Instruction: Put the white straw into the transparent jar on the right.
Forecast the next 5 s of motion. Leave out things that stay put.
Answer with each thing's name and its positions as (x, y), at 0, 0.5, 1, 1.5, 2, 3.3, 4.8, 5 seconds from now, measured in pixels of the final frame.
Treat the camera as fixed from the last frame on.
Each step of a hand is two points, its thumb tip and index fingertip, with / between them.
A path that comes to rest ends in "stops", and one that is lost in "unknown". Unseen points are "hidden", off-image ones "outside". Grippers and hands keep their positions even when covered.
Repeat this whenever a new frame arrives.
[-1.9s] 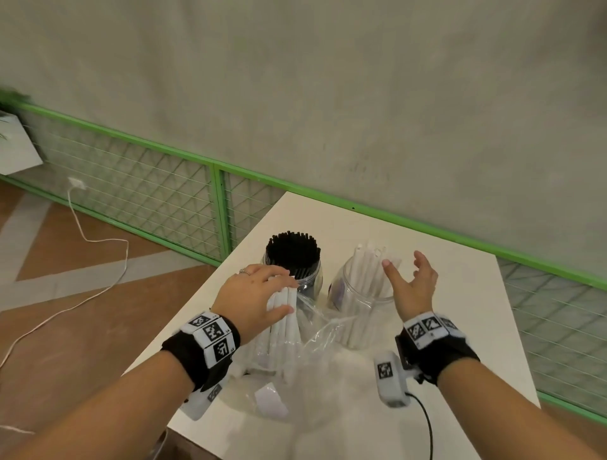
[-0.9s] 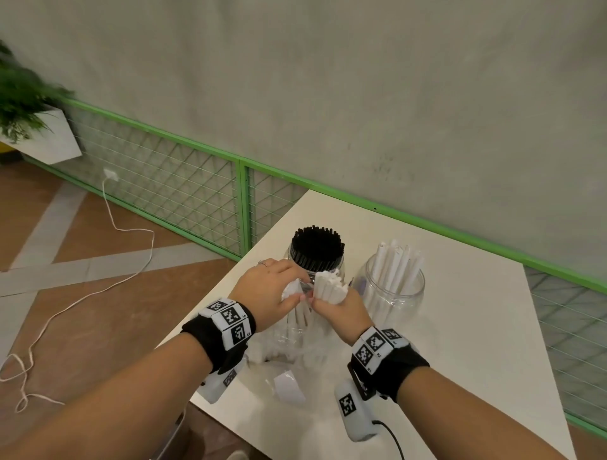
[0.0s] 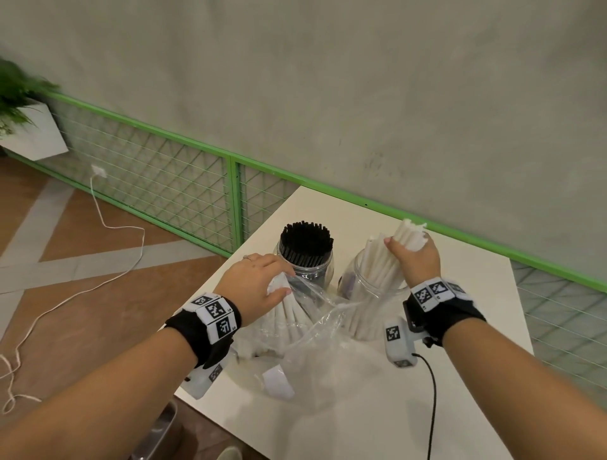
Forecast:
clear plastic zip bag: (302, 330) (299, 326) (297, 324) (299, 323) (300, 324) (280, 333) (299, 327) (300, 325)
bunch of white straws: (387, 270) (374, 269) (372, 263) (374, 271) (373, 272) hidden hidden hidden
bunch of white straws: hidden hidden hidden hidden hidden (306, 288) (358, 273) (364, 268)
left hand: (289, 289)/(292, 277) (287, 287)/(291, 276) (287, 288)/(290, 275) (287, 286)/(291, 276) (288, 287)/(291, 270) (275, 291)/(278, 284) (275, 289)/(279, 281) (273, 288)/(277, 278)
right hand: (385, 237)/(403, 236) (364, 230)/(391, 208) (374, 234)/(388, 222) (378, 245)/(389, 233) (379, 242)/(408, 216) (289, 296)/(295, 295) (360, 252)/(360, 240) (368, 243)/(371, 234)

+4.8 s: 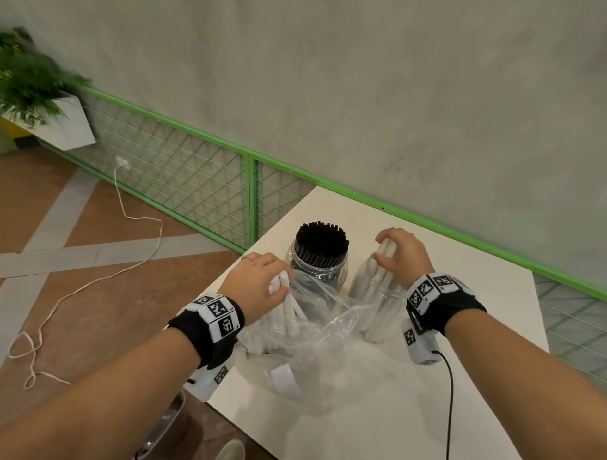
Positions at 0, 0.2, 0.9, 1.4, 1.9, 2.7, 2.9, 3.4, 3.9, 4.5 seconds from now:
clear plastic zip bag: (311, 327) (312, 326) (312, 324) (312, 323) (301, 326) (289, 333) (289, 333) (290, 332) (290, 334) (310, 327)
bunch of white straws: hidden hidden hidden hidden hidden (296, 288) (294, 288) (307, 282) (321, 299) (397, 238)
left hand: (289, 288)/(293, 280) (287, 287)/(292, 277) (287, 286)/(291, 277) (289, 285)/(293, 277) (286, 290)/(285, 281) (287, 294)/(293, 260) (291, 293)/(286, 255) (286, 285)/(282, 270) stops
right hand: (376, 256)/(377, 243) (385, 247)/(388, 238) (381, 250)/(392, 238) (366, 249)/(380, 222) (325, 314)/(322, 297) (276, 306)/(287, 294) (276, 309)/(283, 279) (287, 290)/(292, 283) (306, 304)/(314, 285) (394, 221)/(386, 223)

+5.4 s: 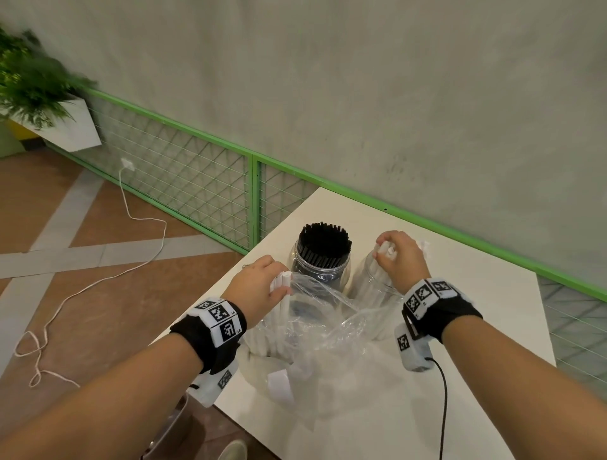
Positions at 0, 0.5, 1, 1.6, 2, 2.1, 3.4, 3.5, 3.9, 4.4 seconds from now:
clear plastic zip bag: (311, 329) (312, 325) (284, 337) (285, 330) (308, 323) (309, 324) (307, 320) (306, 320) (289, 333) (277, 337)
bunch of white straws: hidden hidden (292, 288) (308, 285) (390, 234) (429, 216) hidden hidden hidden hidden
bunch of white straws: hidden hidden hidden (263, 325) (263, 327) (263, 328) (261, 325) (261, 323) (264, 324) (276, 296)
left hand: (292, 285)/(287, 271) (292, 283)/(289, 269) (296, 282)/(292, 263) (283, 288)/(287, 281) (280, 282)/(287, 279) (281, 283)/(287, 281) (278, 283)/(285, 266) (277, 282)/(281, 257) (286, 271)/(282, 256) (258, 284)/(266, 262)
right hand: (378, 254)/(376, 244) (373, 257)/(383, 235) (276, 308)/(283, 264) (286, 294)/(291, 292) (403, 200)/(404, 199) (443, 184)/(448, 182) (374, 252)/(378, 227) (369, 238)/(375, 215) (263, 314)/(270, 279) (257, 305)/(262, 293)

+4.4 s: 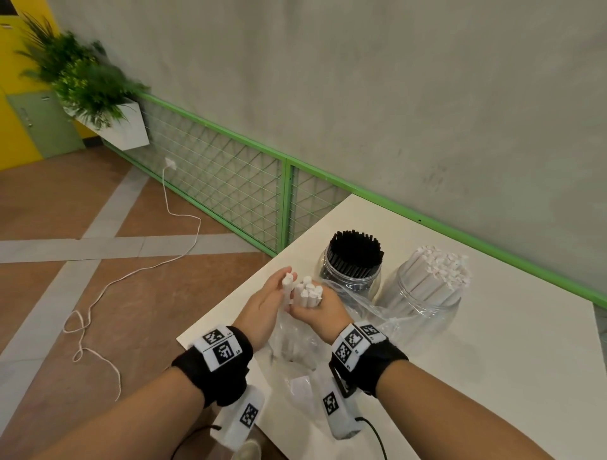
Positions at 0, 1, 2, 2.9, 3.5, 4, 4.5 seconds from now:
clear plastic zip bag: (302, 343) (318, 346) (341, 345) stops
bunch of white straws: (303, 302) (355, 301) (444, 250) (410, 277) (410, 284) stops
left hand: (286, 288)/(296, 267) (306, 333)/(305, 284) (304, 336)/(311, 306) (303, 336)/(311, 309) stops
right hand: (284, 309)/(290, 298) (330, 319)/(335, 315) (423, 241)/(432, 239) (413, 248)/(412, 239) (400, 269)/(423, 242) (407, 275)/(423, 252) (409, 265)/(422, 250)

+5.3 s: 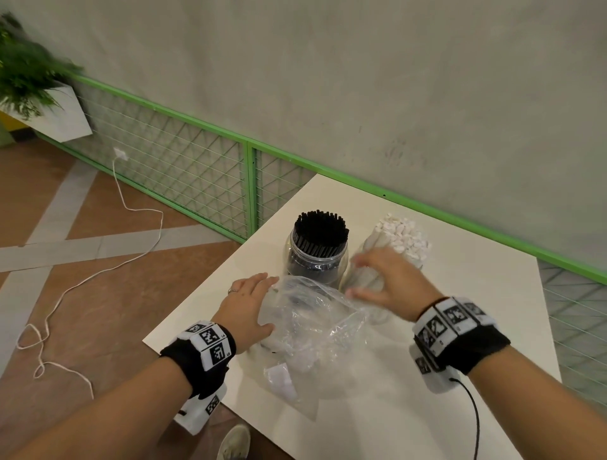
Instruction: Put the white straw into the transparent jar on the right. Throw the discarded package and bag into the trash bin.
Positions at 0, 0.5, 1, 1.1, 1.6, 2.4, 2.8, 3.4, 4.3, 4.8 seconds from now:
clear plastic zip bag: (311, 324) (322, 332) (329, 311) (332, 314) (348, 310) (389, 259) (375, 249) (352, 273) (318, 265) (320, 251)
left hand: (275, 323)/(275, 277) (308, 333)/(292, 285) (278, 296)/(276, 268) (280, 284)/(276, 266) (296, 290)/(273, 310) (318, 243)/(335, 255) (298, 223)/(285, 227) (266, 252)/(224, 229) (253, 237)/(269, 241) (297, 271)/(278, 227)
right hand: (346, 290)/(349, 254) (360, 328)/(357, 308) (400, 276)/(396, 282) (407, 274)/(403, 280) (425, 255)/(420, 252) (320, 333)/(342, 287) (356, 319)/(368, 321) (426, 289)/(436, 303) (389, 317)/(392, 278) (394, 264)/(396, 249)

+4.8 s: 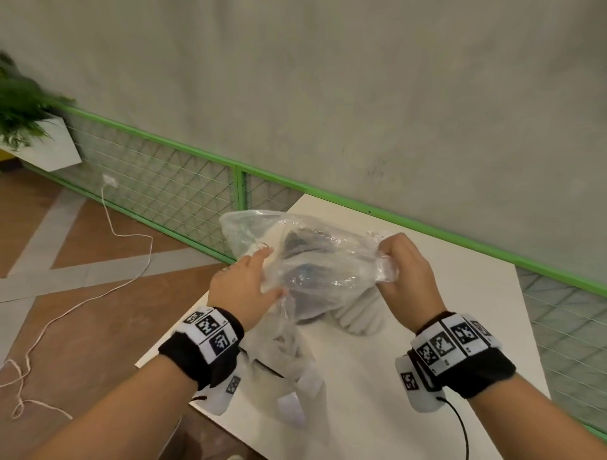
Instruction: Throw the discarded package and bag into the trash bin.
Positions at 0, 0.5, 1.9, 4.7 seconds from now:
clear plastic zip bag: (308, 264) (297, 252) (287, 277) hidden
left hand: (287, 284)/(269, 243) (305, 255)/(306, 246) (285, 278)/(284, 264) unknown
right hand: (377, 272)/(377, 258) (302, 297)/(297, 257) (292, 303)/(296, 254) unknown

